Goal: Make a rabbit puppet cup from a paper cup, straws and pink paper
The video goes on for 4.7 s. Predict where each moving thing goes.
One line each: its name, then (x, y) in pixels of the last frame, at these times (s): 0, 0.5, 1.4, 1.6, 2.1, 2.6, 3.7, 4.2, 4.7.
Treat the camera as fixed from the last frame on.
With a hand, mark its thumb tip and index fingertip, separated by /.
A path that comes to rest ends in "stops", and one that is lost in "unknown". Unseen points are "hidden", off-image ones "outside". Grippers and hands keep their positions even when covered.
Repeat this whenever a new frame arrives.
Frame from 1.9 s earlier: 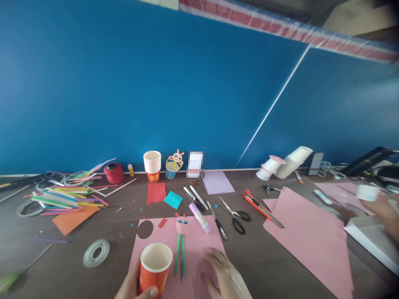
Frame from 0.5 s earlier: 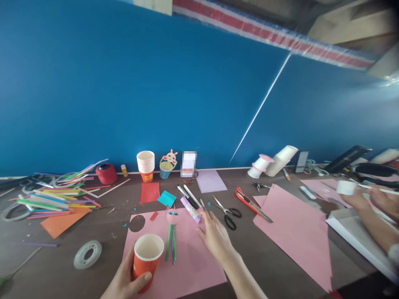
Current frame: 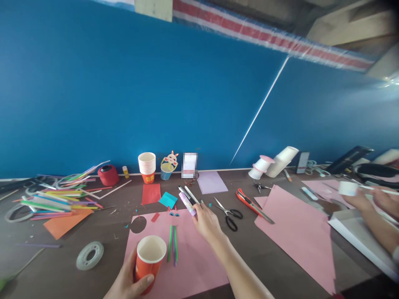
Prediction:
red paper cup: (150, 261) (150, 261) (151, 261) (149, 259) (137, 248) (144, 247) (152, 246) (156, 247) (154, 249)
pink paper rabbit on green straws: (173, 233) (173, 233) (173, 233) (173, 233) (173, 233) (173, 233) (170, 230) (174, 208) (172, 206)
purple glue stick: (188, 204) (184, 197) (188, 197) stops
left hand: (152, 270)/(150, 242) (153, 270)/(149, 241) (153, 270)/(149, 242) (150, 262)/(148, 239) (137, 246)/(137, 230) (148, 250)/(144, 228) (156, 257)/(151, 233) (159, 262)/(151, 230) (159, 259)/(155, 232)
right hand: (196, 215)/(194, 211) (186, 204)/(191, 195) (188, 208)/(191, 202) (190, 220)/(191, 220) (202, 242)/(199, 244) (195, 243)/(194, 245) (177, 236)/(179, 242) (176, 214)/(177, 220) (174, 217)/(173, 222)

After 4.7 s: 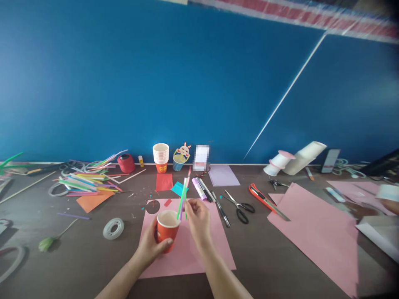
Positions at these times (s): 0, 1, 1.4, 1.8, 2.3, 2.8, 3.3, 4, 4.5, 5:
red paper cup: (168, 229) (164, 228) (164, 229) (144, 205) (153, 203) (151, 204) (154, 204) (154, 201) (151, 199) (152, 193)
pink paper rabbit on green straws: (185, 192) (182, 213) stops
black-handled scissors: (239, 207) (239, 207) (240, 208) (225, 220) (180, 254) (179, 251) (177, 249) (179, 246) (174, 245) (175, 238)
left hand: (172, 238)/(168, 215) (166, 231)/(163, 215) (166, 232)/(164, 216) (141, 204)/(148, 199) (148, 198)/(154, 195) (150, 198)/(154, 199) (156, 195)/(158, 198) (160, 196)/(159, 198) (157, 195)/(155, 195) (159, 189)/(156, 191)
right hand: (186, 202)/(185, 207) (230, 209)/(228, 205) (244, 215)/(244, 213) (228, 227)/(225, 225) (181, 258)/(183, 261) (179, 254)/(182, 259) (182, 250)/(183, 261) (184, 254)/(184, 255) (178, 247)/(176, 258) (178, 245)/(178, 246)

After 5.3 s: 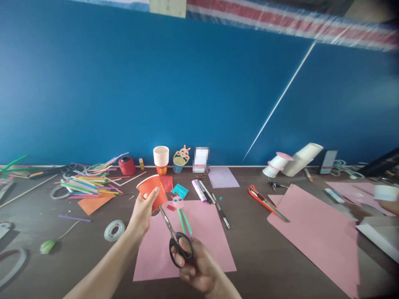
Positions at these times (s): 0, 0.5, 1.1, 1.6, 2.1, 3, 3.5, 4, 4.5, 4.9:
red paper cup: (153, 192) (153, 193) (160, 192) (157, 185) (162, 187) (159, 190) (165, 196) (166, 201) (166, 204) (166, 209)
black-handled scissors: (175, 237) (175, 238) (175, 233) (179, 242) (182, 236) (194, 243) (192, 237) (190, 244) (194, 244) (189, 244)
left hand: (158, 190)/(156, 190) (160, 190)/(156, 190) (160, 185)/(162, 184) (153, 174)/(162, 175) (161, 179)/(167, 180) (156, 186)/(165, 182) (160, 191)/(172, 189) (162, 195)/(171, 193) (166, 201)/(170, 195) (167, 204)/(175, 203)
right hand: (180, 237)/(174, 250) (176, 247)/(178, 251) (179, 235)/(173, 247) (181, 247)/(183, 258) (182, 239)/(184, 248) (195, 246)/(195, 254) (194, 244)/(191, 247) (189, 250)/(190, 255) (194, 251)/(198, 259) (189, 247)/(191, 253)

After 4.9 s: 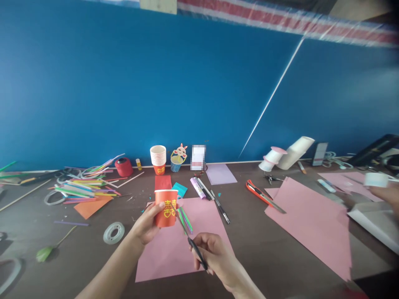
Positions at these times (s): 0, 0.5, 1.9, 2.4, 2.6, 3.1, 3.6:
red paper cup: (166, 208) (161, 208) (156, 209) (158, 207) (156, 209) (167, 210) (170, 214)
black-handled scissors: (190, 241) (192, 240) (194, 243) (199, 236) (208, 236) (212, 237) (208, 254)
left hand: (166, 202)/(174, 201) (168, 205)/(169, 196) (167, 209)/(161, 196) (163, 206)/(165, 194) (156, 202)/(166, 199) (162, 211)/(171, 197) (167, 231)/(168, 198)
right hand: (190, 244)/(192, 249) (196, 250)/(202, 256) (202, 254)/(209, 263) (205, 246)/(211, 254) (208, 246)/(213, 251) (214, 247)/(214, 253) (211, 262)/(215, 269)

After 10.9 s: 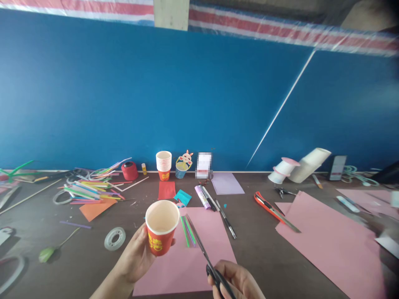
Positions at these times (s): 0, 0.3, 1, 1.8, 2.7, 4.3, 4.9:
red paper cup: (161, 227) (164, 224) (158, 222) (169, 228) (165, 221) (166, 249) (180, 237)
black-handled scissors: hidden (206, 264) (199, 267) (217, 255) (203, 254) (196, 282) (213, 243)
left hand: (146, 226)/(161, 214) (151, 217)/(173, 218) (152, 215)/(172, 217) (170, 245)/(172, 214) (157, 219)/(165, 215) (156, 263)/(164, 223) (167, 249)/(178, 243)

